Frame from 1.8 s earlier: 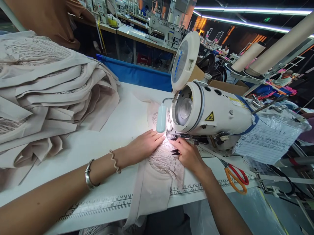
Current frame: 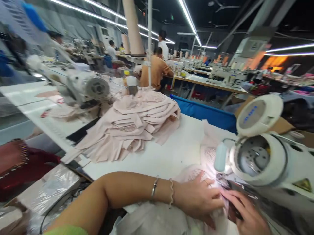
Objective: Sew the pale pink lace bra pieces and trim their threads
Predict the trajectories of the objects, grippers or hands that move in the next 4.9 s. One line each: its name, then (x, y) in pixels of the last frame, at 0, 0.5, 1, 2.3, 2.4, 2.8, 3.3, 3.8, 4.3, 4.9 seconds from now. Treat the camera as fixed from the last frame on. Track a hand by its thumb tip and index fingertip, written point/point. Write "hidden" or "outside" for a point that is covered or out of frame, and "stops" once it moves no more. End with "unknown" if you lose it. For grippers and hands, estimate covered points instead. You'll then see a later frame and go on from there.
pale pink lace bra: (204, 171) (204, 175) (207, 177) (204, 166) (204, 165) (203, 163) (203, 161) (202, 159) (202, 158) (202, 153)
small black thread snips: (233, 210) (235, 211) (235, 214) (236, 221) (236, 221) (235, 220) (235, 216) (234, 216) (234, 219) hidden
left hand: (218, 226)/(218, 202) (217, 224)/(235, 227) unknown

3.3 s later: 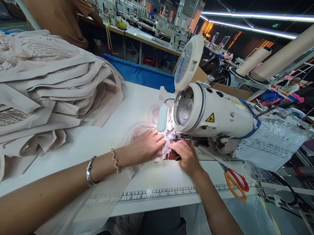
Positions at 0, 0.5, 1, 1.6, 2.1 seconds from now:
pale pink lace bra: (152, 128) (151, 127) (152, 125) (151, 121) (143, 114)
left hand: (163, 150)/(164, 146) (162, 149)/(162, 147) (157, 149)/(168, 151) (157, 139)/(167, 143) (153, 132)/(153, 132)

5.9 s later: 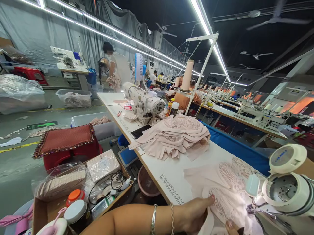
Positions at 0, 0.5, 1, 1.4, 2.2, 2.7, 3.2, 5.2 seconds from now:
pale pink lace bra: (226, 209) (222, 217) outside outside outside outside outside (251, 234)
small black thread snips: hidden outside outside (261, 234) (248, 230) (245, 230) (247, 231) outside
left hand: (216, 194)/(222, 215) (217, 188)/(215, 189) (231, 223)/(237, 223) (250, 234)/outside (245, 234)/(241, 226) (245, 234)/(244, 220) (246, 232)/(245, 218) unknown

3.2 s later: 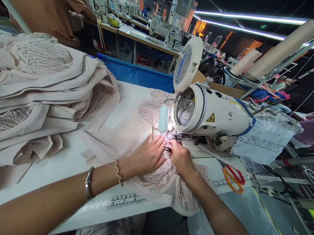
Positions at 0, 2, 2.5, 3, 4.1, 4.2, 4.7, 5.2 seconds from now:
pale pink lace bra: (151, 108) (151, 108) (151, 108) (151, 108) (151, 108) (151, 108) (151, 108) (140, 102)
pale pink lace bra: (172, 175) (169, 161) (169, 157) (170, 153) (171, 152) (170, 152) (170, 148) (169, 147)
small black thread snips: (169, 149) (175, 154) (176, 152) (179, 152) (180, 156) (179, 156) (180, 149) (169, 142)
right hand: (173, 148)/(168, 143) (181, 155)/(168, 142) (180, 150)/(168, 142) (180, 149)/(174, 144) (186, 151)/(171, 146) (185, 150)/(171, 146) (182, 146)/(175, 139) (162, 176)/(155, 180)

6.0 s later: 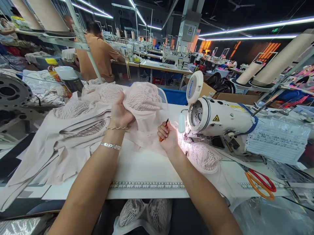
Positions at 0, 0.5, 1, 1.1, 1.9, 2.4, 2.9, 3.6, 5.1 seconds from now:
pale pink lace bra: (144, 104) (157, 210) outside outside outside outside outside outside outside
small black thread snips: (164, 129) (172, 185) outside outside (202, 229) outside outside outside outside
left hand: (122, 86)/(137, 86) (139, 216)/(146, 203) outside outside (151, 234)/outside (169, 222)/(157, 231) outside outside (148, 227)/(147, 227)
right hand: (166, 122)/(165, 127) (164, 183)/(175, 191) outside outside outside outside outside outside/(182, 234) (202, 228)/outside

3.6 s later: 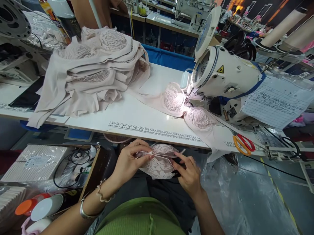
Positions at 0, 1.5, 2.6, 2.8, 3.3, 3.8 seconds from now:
pale pink lace bra: (159, 163) (159, 162) (164, 173) (163, 174) (164, 175) (162, 172)
small black thread snips: (181, 165) (194, 161) (187, 164) (187, 164) (184, 166) hidden
left hand: (154, 154)/(153, 154) (145, 150)/(144, 151) (165, 162)/(159, 169) (165, 162)/(157, 168) (170, 167)/(167, 164) (170, 161)/(169, 166)
right hand: (181, 165)/(169, 160) (185, 157)/(185, 161) (176, 164)/(178, 167) (177, 161)/(181, 166) (172, 164)/(175, 162) (183, 161)/(179, 169)

